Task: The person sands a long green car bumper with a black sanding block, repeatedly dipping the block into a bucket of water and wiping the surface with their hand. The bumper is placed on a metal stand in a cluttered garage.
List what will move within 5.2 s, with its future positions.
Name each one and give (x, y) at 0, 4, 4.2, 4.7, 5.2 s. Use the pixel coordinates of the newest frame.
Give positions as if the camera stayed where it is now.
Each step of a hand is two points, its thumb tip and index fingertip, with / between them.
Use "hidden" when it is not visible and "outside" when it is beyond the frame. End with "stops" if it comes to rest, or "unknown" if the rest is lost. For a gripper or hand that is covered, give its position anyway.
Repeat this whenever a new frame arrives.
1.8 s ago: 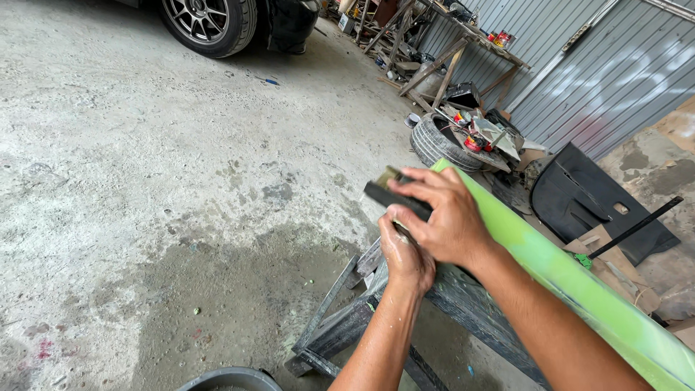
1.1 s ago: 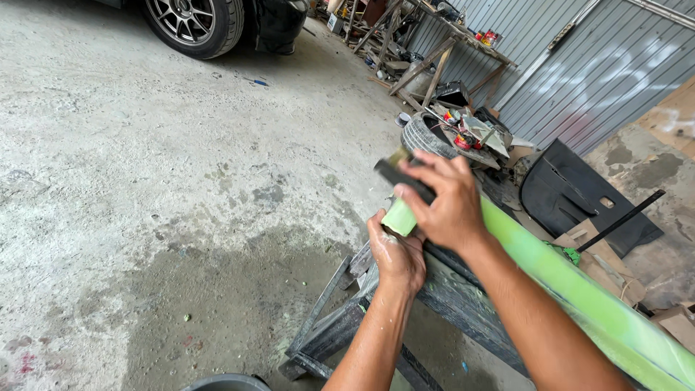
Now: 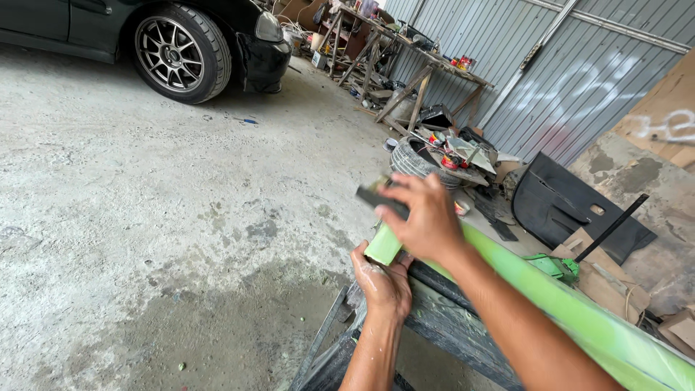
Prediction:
black sanding block: (386, 200) hidden (498, 331) (423, 195) (401, 178)
long green car bumper: (548, 299) (536, 292) (536, 292) (548, 297) (511, 292)
left hand: (364, 245)/(386, 235) (456, 293)/(422, 230) (411, 265)/(361, 245) (350, 252)/(384, 233) (359, 245)/(383, 227)
right hand: (382, 218)/(383, 201) outside/(483, 361) (511, 354)/(492, 318) (421, 213)/(418, 192) (402, 190)/(400, 174)

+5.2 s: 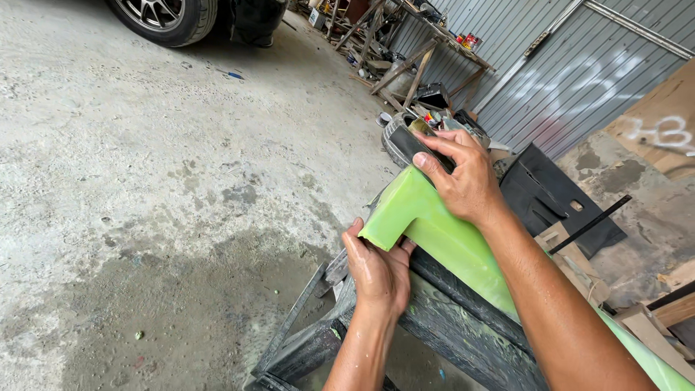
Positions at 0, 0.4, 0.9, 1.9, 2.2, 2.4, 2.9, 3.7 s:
black sanding block: (419, 147) (419, 166) (424, 171) (412, 195) (404, 192) (408, 144) (392, 189) (404, 176)
long green car bumper: (516, 288) (550, 294) (553, 305) (552, 295) (549, 294) (521, 284) (542, 288) (541, 290)
right hand: (419, 161)/(418, 142) (419, 184)/(419, 167) (422, 188)/(425, 168) (406, 221)/(406, 196) (402, 218)/(397, 195) (406, 163)/(404, 145) (392, 218)/(387, 193) (402, 202)/(401, 180)

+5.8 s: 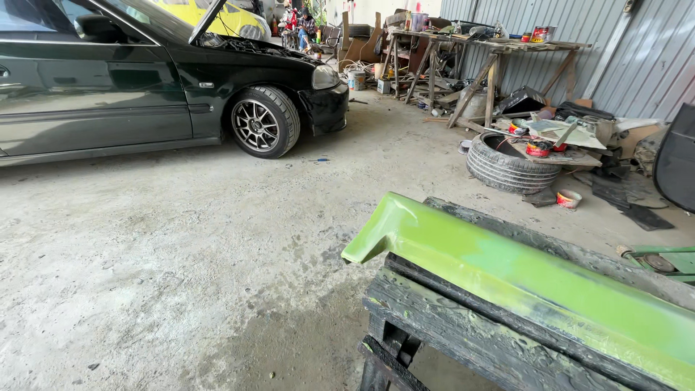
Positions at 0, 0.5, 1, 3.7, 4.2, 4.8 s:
black sanding block: hidden hidden outside hidden (449, 297) (402, 217)
long green car bumper: (543, 282) (543, 282) (543, 282) (543, 282) (543, 282) outside

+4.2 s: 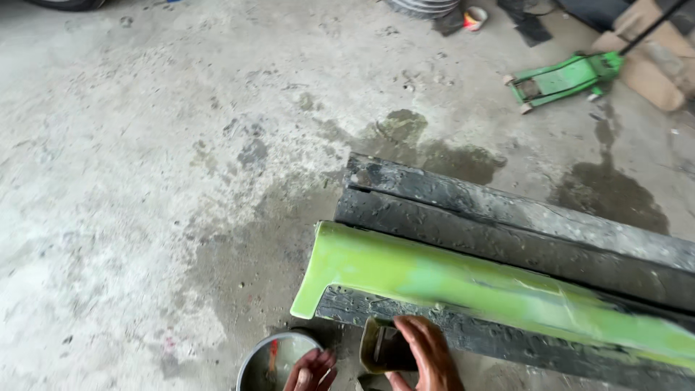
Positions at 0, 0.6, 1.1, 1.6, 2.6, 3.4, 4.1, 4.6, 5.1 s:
black sanding block: (389, 348) (338, 278) (314, 225) (298, 255) (313, 208) (314, 204) (335, 233) (345, 226) (362, 290)
long green car bumper: (510, 296) (453, 284) (458, 272) (445, 262) (461, 263) (464, 271) (475, 274) (487, 284) (476, 287)
left hand: (304, 377)/(318, 358) (299, 290)/(311, 281) (303, 273)/(316, 261) (310, 275)/(318, 279) (309, 268)/(320, 260) (307, 279)/(314, 275) (311, 280)/(319, 272) (303, 297)/(317, 288) (330, 297)/(356, 289)
right hand: (391, 376)/(398, 325) (336, 302)/(341, 268) (305, 244)/(314, 212) (291, 276)/(297, 244) (308, 224)/(319, 194) (309, 223)/(312, 194) (331, 254)/(338, 221) (341, 242)/(343, 219) (361, 316)/(365, 284)

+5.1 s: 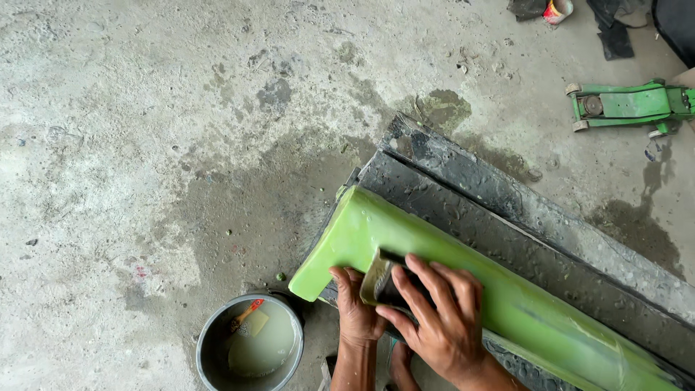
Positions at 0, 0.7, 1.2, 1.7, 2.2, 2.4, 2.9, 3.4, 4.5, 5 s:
black sanding block: (391, 282) (380, 213) (417, 289) (422, 275) (434, 228) (473, 313) (476, 286) (471, 249) (418, 238) (379, 267)
long green car bumper: (516, 315) (522, 312) (523, 320) (530, 316) (551, 326) (558, 325) (556, 327) (560, 326) (522, 312) (505, 307)
left hand: (335, 275)/(370, 275) (350, 279)/(366, 249) (349, 274)/(373, 249) (350, 275)/(374, 249) (344, 276)/(362, 245) (340, 280)/(356, 247) (342, 276)/(360, 243) (346, 274)/(357, 238) (346, 277)/(358, 246) (347, 276)/(373, 252)
right hand: (380, 316)/(397, 276) (370, 241)/(385, 195) (404, 320)/(421, 284) (408, 306)/(427, 265) (421, 251)/(431, 213) (462, 342)/(475, 310) (460, 318)/(479, 277) (461, 273)/(468, 237) (407, 262)/(419, 224) (368, 283)/(386, 244)

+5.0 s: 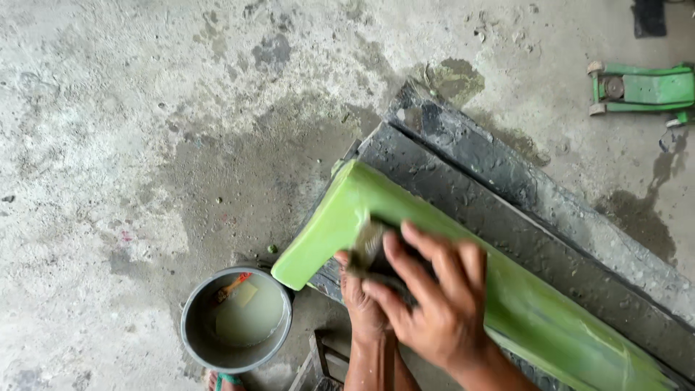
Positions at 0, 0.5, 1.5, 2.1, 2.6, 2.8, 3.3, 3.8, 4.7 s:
black sanding block: (380, 256) (350, 249) (344, 248) (369, 154) (411, 240) (402, 161) (465, 265) (498, 217) (646, 386)
long green car bumper: (516, 304) (495, 300) (488, 297) (483, 297) (521, 319) (493, 295) (532, 314) (540, 323) (521, 316)
left hand: (339, 258)/(370, 233) (352, 268)/(373, 242) (354, 260)/(369, 224) (348, 262)/(358, 231) (346, 261)/(362, 233) (349, 259)/(363, 228) (341, 261)/(363, 238) (374, 289)/(377, 264) (436, 315)/(436, 331)
right hand: (367, 274)/(390, 229) (331, 274)/(355, 232) (330, 259)/(353, 212) (364, 189)/(376, 160) (393, 257)/(409, 214) (405, 204)/(412, 175) (448, 288)/(463, 245) (510, 242)/(495, 212) outside/(638, 374)

